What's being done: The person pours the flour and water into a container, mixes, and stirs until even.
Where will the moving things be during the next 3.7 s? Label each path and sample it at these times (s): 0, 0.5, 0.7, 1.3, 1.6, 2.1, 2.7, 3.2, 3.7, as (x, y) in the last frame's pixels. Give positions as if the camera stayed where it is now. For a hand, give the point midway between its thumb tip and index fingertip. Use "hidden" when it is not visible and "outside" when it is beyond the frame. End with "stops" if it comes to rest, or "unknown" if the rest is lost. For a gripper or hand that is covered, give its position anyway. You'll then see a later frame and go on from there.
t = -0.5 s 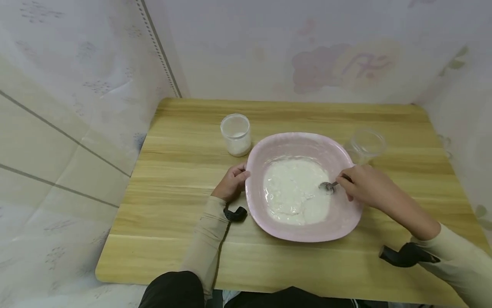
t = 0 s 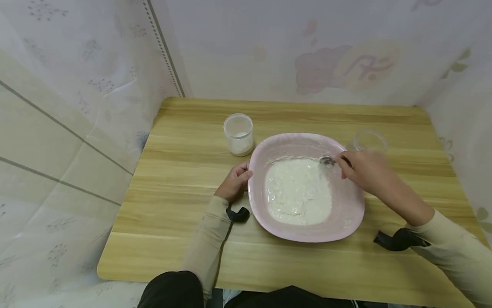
small metal spoon: (331, 160) (315, 158) (304, 159) (288, 211) (313, 206) (328, 168) (300, 164) (300, 204) (323, 202)
right hand: (332, 164) (316, 157) (305, 158) (292, 208) (316, 203) (330, 170) (299, 168) (303, 209) (325, 206)

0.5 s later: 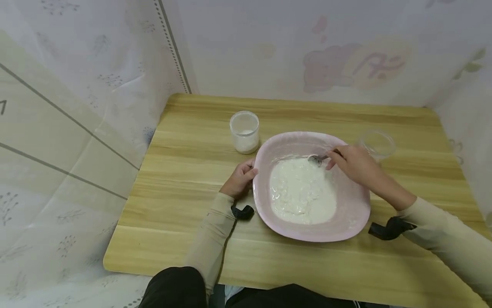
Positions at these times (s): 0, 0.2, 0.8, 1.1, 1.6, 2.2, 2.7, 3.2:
small metal spoon: (321, 157) (310, 158) (293, 209) (318, 205) (334, 167) (305, 163) (305, 203) (328, 202)
right hand: (322, 156) (311, 157) (296, 207) (321, 202) (336, 169) (305, 166) (307, 207) (330, 205)

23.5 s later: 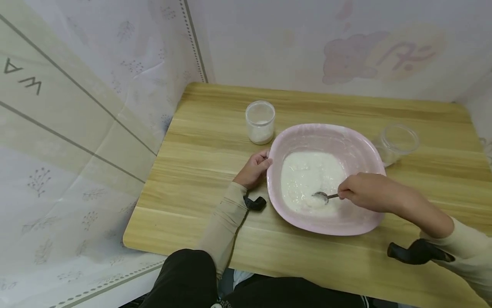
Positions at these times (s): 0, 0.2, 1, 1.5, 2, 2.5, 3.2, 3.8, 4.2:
small metal spoon: (328, 197) (315, 197) (349, 162) (335, 208) (305, 185) (344, 158) (302, 155) (309, 201) (340, 203)
right hand: (334, 200) (321, 198) (357, 169) (339, 210) (311, 187) (350, 161) (305, 156) (314, 203) (348, 199)

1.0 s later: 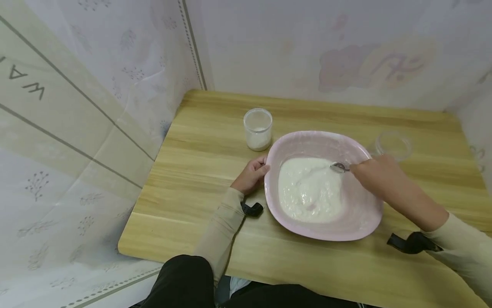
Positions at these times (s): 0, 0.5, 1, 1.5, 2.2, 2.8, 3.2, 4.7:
small metal spoon: (344, 169) (331, 214) (301, 191) (340, 165) (298, 161) (305, 207) (335, 209) (336, 176)
right hand: (352, 176) (335, 216) (307, 193) (346, 168) (302, 162) (310, 208) (344, 205) (336, 168)

